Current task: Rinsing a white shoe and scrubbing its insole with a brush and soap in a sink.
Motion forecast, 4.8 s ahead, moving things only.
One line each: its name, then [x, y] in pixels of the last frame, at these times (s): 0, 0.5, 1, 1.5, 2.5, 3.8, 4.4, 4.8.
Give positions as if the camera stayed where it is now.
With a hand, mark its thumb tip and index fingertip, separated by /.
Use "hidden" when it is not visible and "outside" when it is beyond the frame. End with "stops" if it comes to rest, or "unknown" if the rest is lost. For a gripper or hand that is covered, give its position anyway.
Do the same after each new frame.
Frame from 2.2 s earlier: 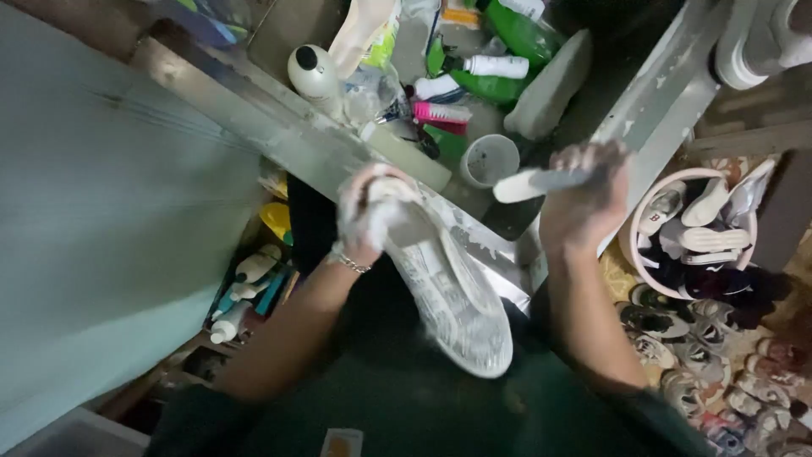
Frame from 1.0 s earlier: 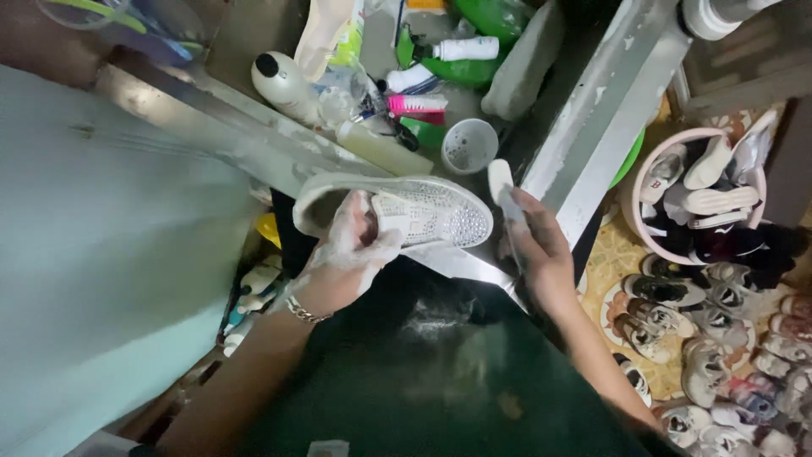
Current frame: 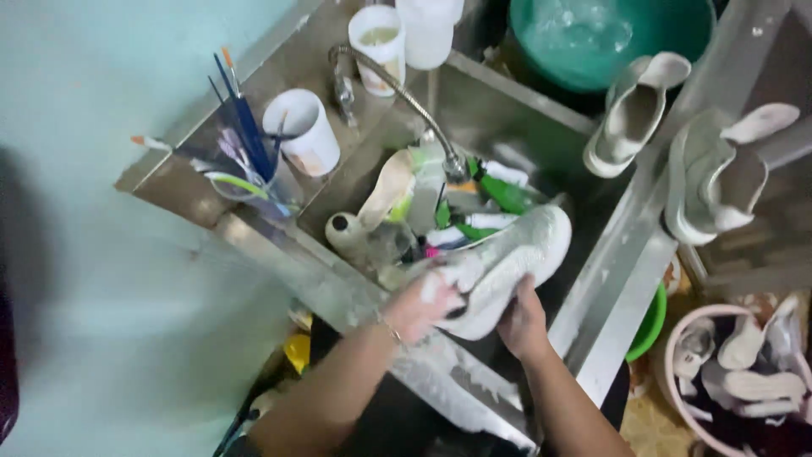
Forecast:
white rhinestone sneaker: [504, 269] [504, 227] [486, 227] [475, 219] [496, 182] [490, 212] [505, 177] [508, 174]
left hand: [475, 295]/[475, 265] [388, 116]/[370, 85] [447, 180]/[445, 170] [465, 152]/[476, 137] [467, 149]/[482, 131] [465, 154]/[478, 134] [484, 164]/[463, 133] [498, 196]/[461, 197]
right hand: [520, 262]/[493, 251] [495, 187]/[514, 220] [481, 201]/[513, 217] [473, 190]/[501, 207] [507, 159]/[520, 186] [464, 208]/[513, 202] [490, 157]/[537, 170] [511, 140]/[533, 157]

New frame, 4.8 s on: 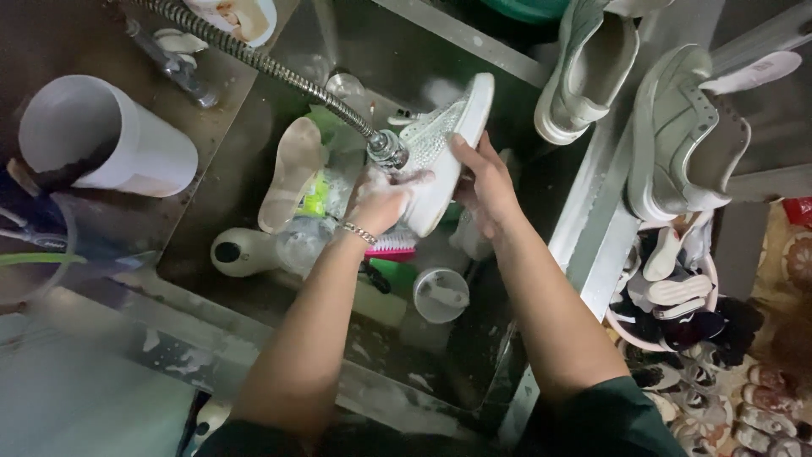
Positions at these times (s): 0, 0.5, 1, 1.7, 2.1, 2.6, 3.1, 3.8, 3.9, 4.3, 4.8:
white rhinestone sneaker: [444, 152] [436, 163] [451, 151] [454, 147] [448, 139] [447, 131] [445, 128] [442, 129] [441, 129] [449, 142] [440, 151]
left hand: [434, 179]/[389, 174] [434, 163]/[395, 159] [428, 167]/[415, 149] [425, 139]/[407, 163] [422, 159]/[406, 178] [390, 207]/[381, 217] [385, 222]/[377, 228] [419, 153]/[405, 163] [420, 150]/[407, 160] [421, 143]/[408, 152] [462, 185]/[437, 174]
right hand: [446, 125]/[475, 128] [429, 158]/[445, 149] [447, 162]/[483, 139] [452, 151]/[485, 146] [450, 158]/[468, 139] [444, 185]/[472, 129] [449, 189]/[472, 121] [452, 191]/[473, 121] [451, 189]/[470, 120] [449, 177]/[475, 146] [443, 163]/[461, 149]

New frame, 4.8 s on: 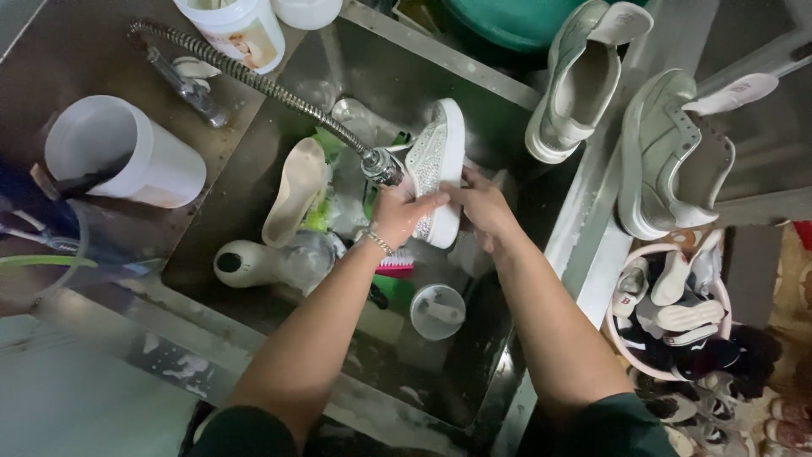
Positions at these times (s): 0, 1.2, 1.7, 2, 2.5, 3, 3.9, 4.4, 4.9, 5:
white rhinestone sneaker: [435, 170] [427, 179] [430, 181] [429, 181] [431, 180] [429, 187] [431, 170] [460, 136] [436, 206] [426, 204]
left hand: [456, 203]/[433, 192] [425, 153]/[409, 156] [418, 146]/[398, 163] [426, 148]/[402, 170] [426, 157]/[391, 163] [427, 163]/[394, 170] [421, 173]/[411, 188] [433, 200]/[428, 194] [409, 212]/[406, 195] [400, 206]/[399, 188]
right hand: [436, 181]/[456, 169] [435, 160]/[449, 173] [431, 164]/[452, 186] [422, 162]/[441, 187] [419, 173]/[435, 182] [428, 169]/[430, 195] [427, 171]/[442, 164] [442, 201]/[488, 142] [426, 195]/[442, 192] [408, 204]/[440, 191]

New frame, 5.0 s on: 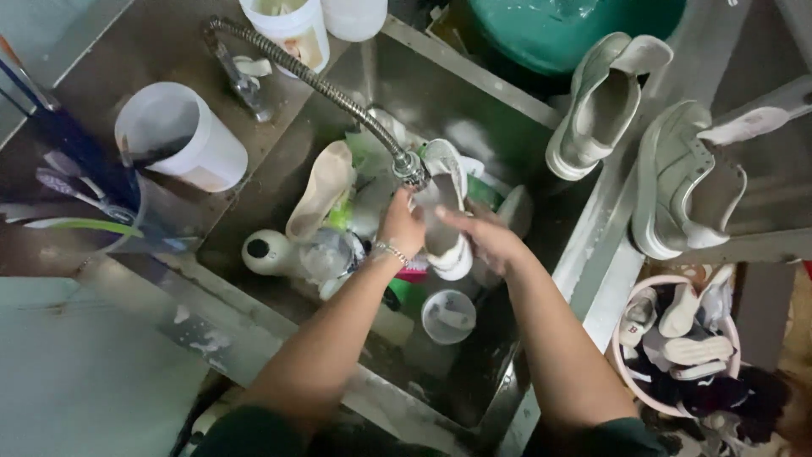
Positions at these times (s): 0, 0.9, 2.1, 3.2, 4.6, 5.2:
white rhinestone sneaker: [445, 209] [466, 201] [470, 167] [526, 143] [491, 195] [451, 301]
left hand: [420, 210]/[419, 194] [401, 180]/[411, 186] [411, 188]/[418, 175] [484, 208]/[461, 146] [464, 215]/[457, 224] [456, 343]/[465, 339]
right hand: [431, 205]/[459, 199] [485, 228]/[485, 193] [481, 189]/[497, 162] [527, 175]/[522, 178] [523, 189]/[520, 205] [473, 265]/[473, 248]

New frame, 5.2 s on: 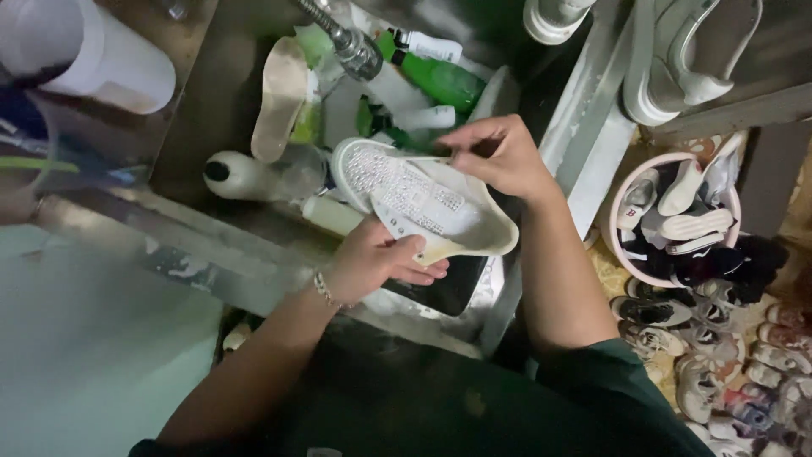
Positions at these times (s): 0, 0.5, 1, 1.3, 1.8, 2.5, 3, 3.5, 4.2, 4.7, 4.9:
white rhinestone sneaker: [421, 201] [322, 277] [306, 287] [295, 281] [336, 275] [350, 271] [355, 264] [348, 273] [355, 269] [350, 275] [344, 275]
white and grey scrub brush: hidden hidden [444, 222] [451, 243] [368, 318] [386, 323] [384, 337] [379, 345] [391, 325] [400, 315] [400, 314]
left hand: [427, 241]/[440, 237] [348, 307]/[358, 280] [336, 309]/[350, 288] [330, 300]/[345, 280] [360, 309]/[367, 293] [369, 304]/[373, 288] [377, 311]/[372, 292] [367, 311]/[366, 292] stops
right hand: [442, 159]/[442, 141] [419, 210]/[431, 198] [465, 234]/[465, 220] [470, 250]/[474, 231] [380, 310]/[387, 302] [403, 306]/[407, 304] [389, 324]/[396, 323] [379, 333]/[395, 336] [401, 304]/[405, 307] [410, 293]/[418, 291] [413, 302]/[415, 302]

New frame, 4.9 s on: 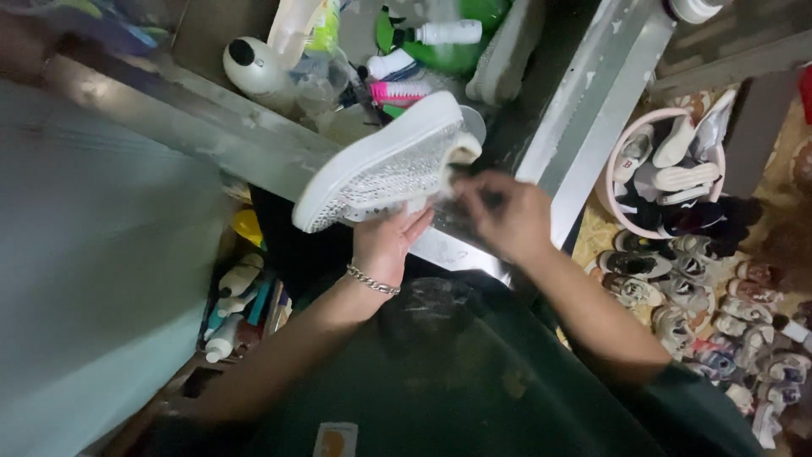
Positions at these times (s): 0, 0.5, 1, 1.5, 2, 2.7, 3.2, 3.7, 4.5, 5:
white rhinestone sneaker: [383, 165] [383, 162] [386, 162] [363, 111] [436, 60] outside outside outside outside outside
white and grey scrub brush: [452, 190] [443, 205] [439, 206] [517, 137] [479, 2] outside outside outside outside outside
left hand: [409, 197]/[408, 191] [402, 207]/[395, 191] [397, 198]/[397, 184] [382, 141]/[377, 129] [411, 85]/[410, 95] [413, 4]/[418, 17] outside [436, 9]/[440, 23] outside [457, 15]/[434, 17]
right hand: [459, 186]/[459, 189] [448, 200]/[450, 203] [439, 204]/[444, 205] [521, 139]/[521, 136] [415, 34]/[460, 20] outside outside outside outside outside

